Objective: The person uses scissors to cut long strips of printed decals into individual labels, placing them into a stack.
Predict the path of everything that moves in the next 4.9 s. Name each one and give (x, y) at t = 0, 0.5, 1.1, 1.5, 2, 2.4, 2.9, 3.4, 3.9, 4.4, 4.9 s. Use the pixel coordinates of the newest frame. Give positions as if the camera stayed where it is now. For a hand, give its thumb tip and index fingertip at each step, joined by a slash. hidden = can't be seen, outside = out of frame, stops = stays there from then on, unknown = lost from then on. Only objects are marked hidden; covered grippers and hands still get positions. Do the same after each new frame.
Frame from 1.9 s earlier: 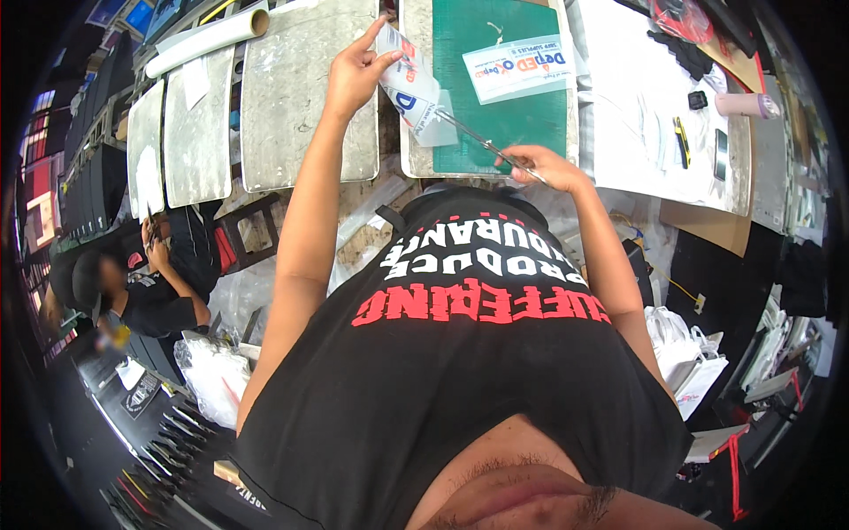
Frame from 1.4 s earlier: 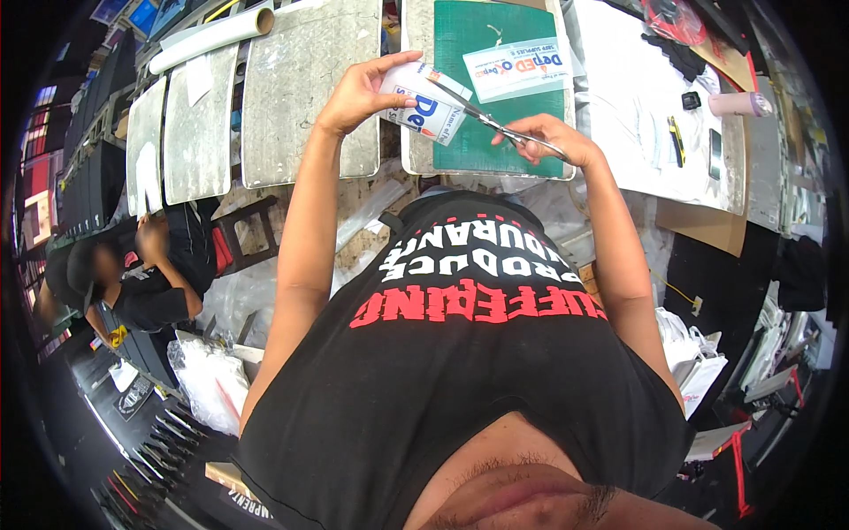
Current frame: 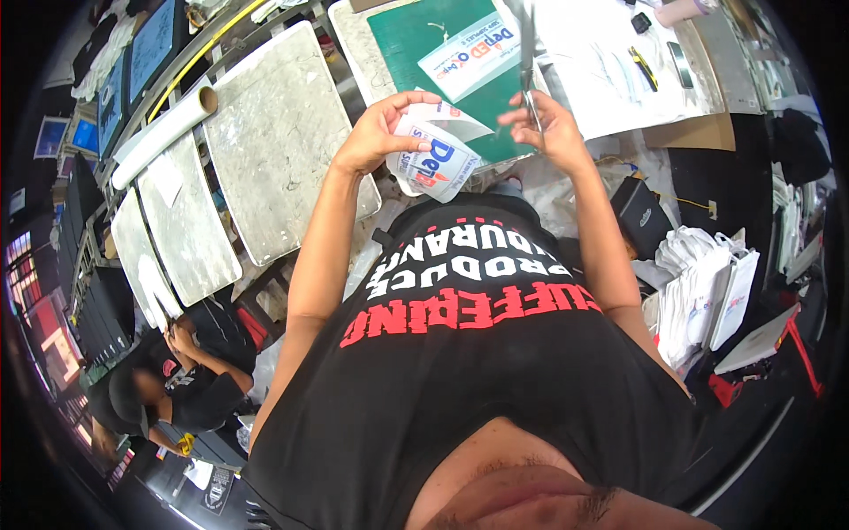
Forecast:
metal scissors: (527, 73) (556, 23) (491, 112) (492, 101) (478, 8) (494, 0) outside (504, 7) outside outside outside
stack of printed decal labels: (435, 154) (481, 97) (478, 120) (463, 108) (466, 98) (459, 99) (422, 31) (465, 46) (474, 13) (500, 40) (469, 19)
printed decal label: (471, 56) (471, 56) (471, 56) (471, 56) (458, 13) (460, 0) (501, 3) (487, 38) (500, 11) outside hidden
left hand: (430, 151)/(440, 107) (471, 80)/(461, 61) (475, 75)/(466, 74) (471, 98)/(453, 82) (450, 87)/(440, 83) (430, 74)/(428, 73) (448, 34)/(435, 29) (503, 56)/(470, 32) (497, 16)/(472, 3) (486, 9)/(483, 5) (461, 8)/(471, 8)
right hand: (508, 143)/(503, 110) (538, 63)/(539, 38) (513, 126)/(503, 115) (511, 122)/(501, 110) (494, 27)/(498, 10) (500, 24)/(506, 8) (551, 18)/outside (502, 7)/(492, 15) (547, 11)/(550, 7) outside (542, 14)/outside

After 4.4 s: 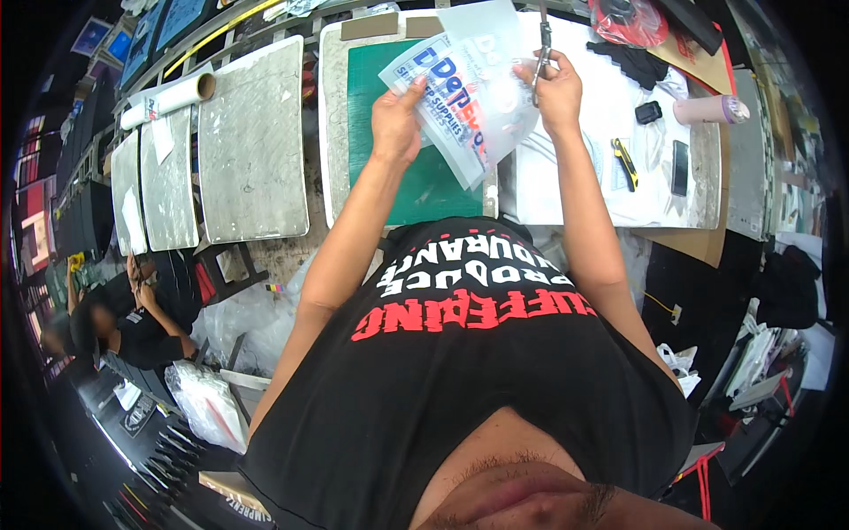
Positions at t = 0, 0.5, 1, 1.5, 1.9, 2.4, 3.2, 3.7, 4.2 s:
metal scissors: (544, 42) (475, 59) (471, 73) (592, 96) (516, 135) (536, 116) (681, 143) (631, 146) (402, 239)
stack of printed decal labels: (448, 106) (430, 89) (421, 89) (458, 102) (459, 115) (599, 175) (723, 240) (552, 329) (552, 329)
left hand: (422, 79)/(428, 71) (399, 74)/(417, 71) (421, 66)/(414, 49) (396, 100)/(406, 105) (426, 123)/(418, 95) (485, 150)/(471, 130) (622, 146)/(599, 123) (417, 232)/(417, 236) (332, 433)/(336, 434)
right hand: (514, 68)/(532, 52) (484, 91)/(491, 70) (467, 95)/(486, 66) (561, 106)/(579, 107) (495, 151)/(515, 155) (513, 140)/(528, 128) (659, 163)/(676, 159) (611, 142)/(629, 135) (408, 252)/(402, 234)

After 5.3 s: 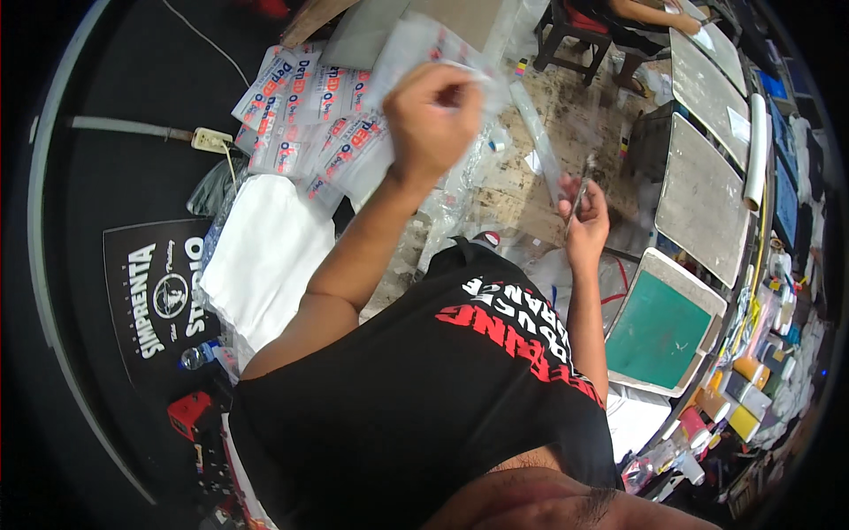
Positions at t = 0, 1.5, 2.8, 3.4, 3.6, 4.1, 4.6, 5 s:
metal scissors: (580, 196) (777, 345) (702, 486) (689, 354) (635, 382) (583, 361) (584, 377) (575, 376)
long strip of printed decals: (424, 60) (771, 357) (729, 388) (688, 265) (672, 239) (675, 234) (677, 234) (684, 237)
left hand: (469, 80)/(469, 79) (808, 310)/(807, 301) (736, 195)/(736, 190) (709, 179)/(719, 183) (670, 205)/(690, 205) (677, 212)/(691, 204) (664, 94)/(651, 95) (690, 92)/(687, 101)
right hand: (561, 202)/(578, 182) (757, 317)/(769, 351) (714, 475)/(716, 474) (679, 346)/(682, 362) (631, 360)/(620, 379) (585, 341)/(579, 349) (582, 357)/(581, 366) (574, 363)/(573, 369)

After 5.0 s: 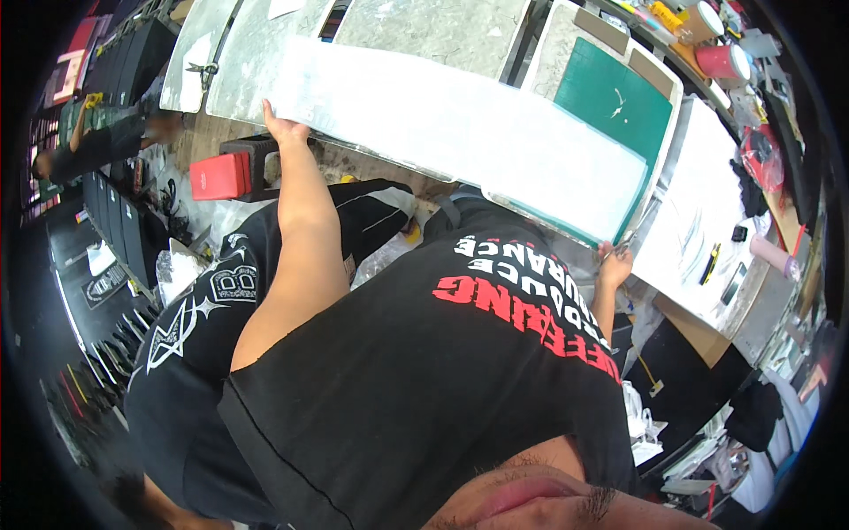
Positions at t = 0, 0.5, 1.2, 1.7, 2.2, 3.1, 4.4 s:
metal scissors: (624, 244) (622, 224) (625, 211) (626, 195) (630, 195) (625, 186) (628, 198)
long strip of printed decals: (464, 130) (458, 120) (498, 113) (496, 107) (509, 104) (490, 103) (500, 106)
left hand: (266, 101)/(283, 91) (245, 87)/(251, 86) (395, 101)/(399, 99) (442, 113)/(440, 111) (542, 164)/(536, 161) (364, 79)/(373, 75) (576, 186)/(595, 164)
right hand: (609, 243)/(616, 243) (601, 237)/(610, 231) (601, 214)/(608, 218) (602, 203)/(611, 202) (604, 199)/(614, 198) (599, 200)/(609, 200) (605, 204)/(614, 205)

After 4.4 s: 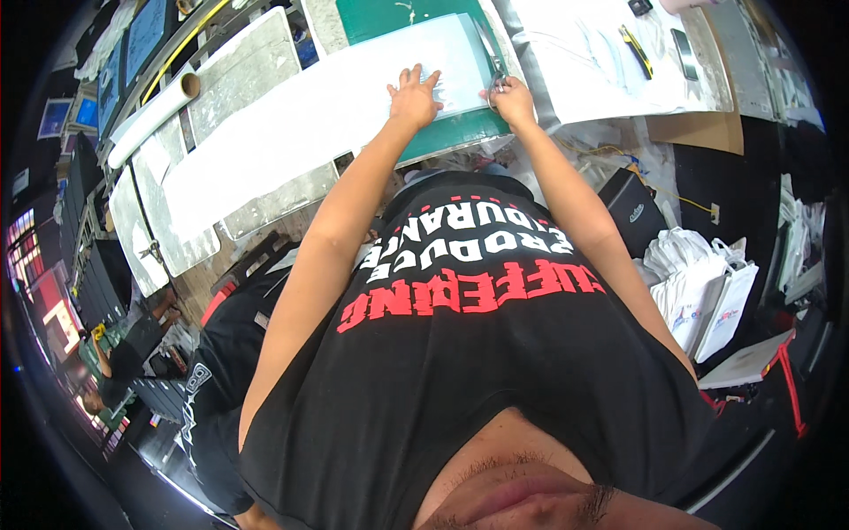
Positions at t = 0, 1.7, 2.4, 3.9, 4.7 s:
metal scissors: (496, 69) (489, 144) (488, 139) (480, 111) outside
long strip of printed decals: (325, 109) (331, 113) (327, 117) (319, 122) (310, 126)
right hand: (480, 93)/(494, 86) (490, 157)/(487, 168) (485, 149)/(487, 165) (473, 126)/(484, 147) outside

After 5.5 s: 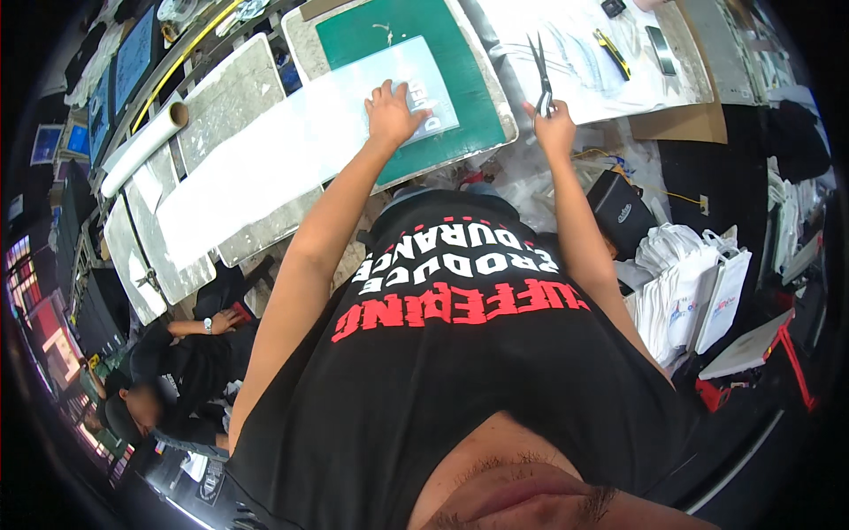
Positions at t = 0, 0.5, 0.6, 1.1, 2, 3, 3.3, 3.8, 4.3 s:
metal scissors: (544, 82) (446, 178) (442, 178) (437, 178) (436, 172) stops
left hand: (423, 112)/(401, 84) (366, 137)/(356, 112) (377, 135)/(367, 106) (383, 134)/(377, 103) (395, 128)/(387, 96) (401, 136)/(394, 97) stops
right hand: (521, 108)/(548, 110) (463, 194)/(465, 213) (458, 198)/(459, 216) (448, 197)/(446, 217) (435, 195)/(440, 193) (435, 202)/(438, 177) stops

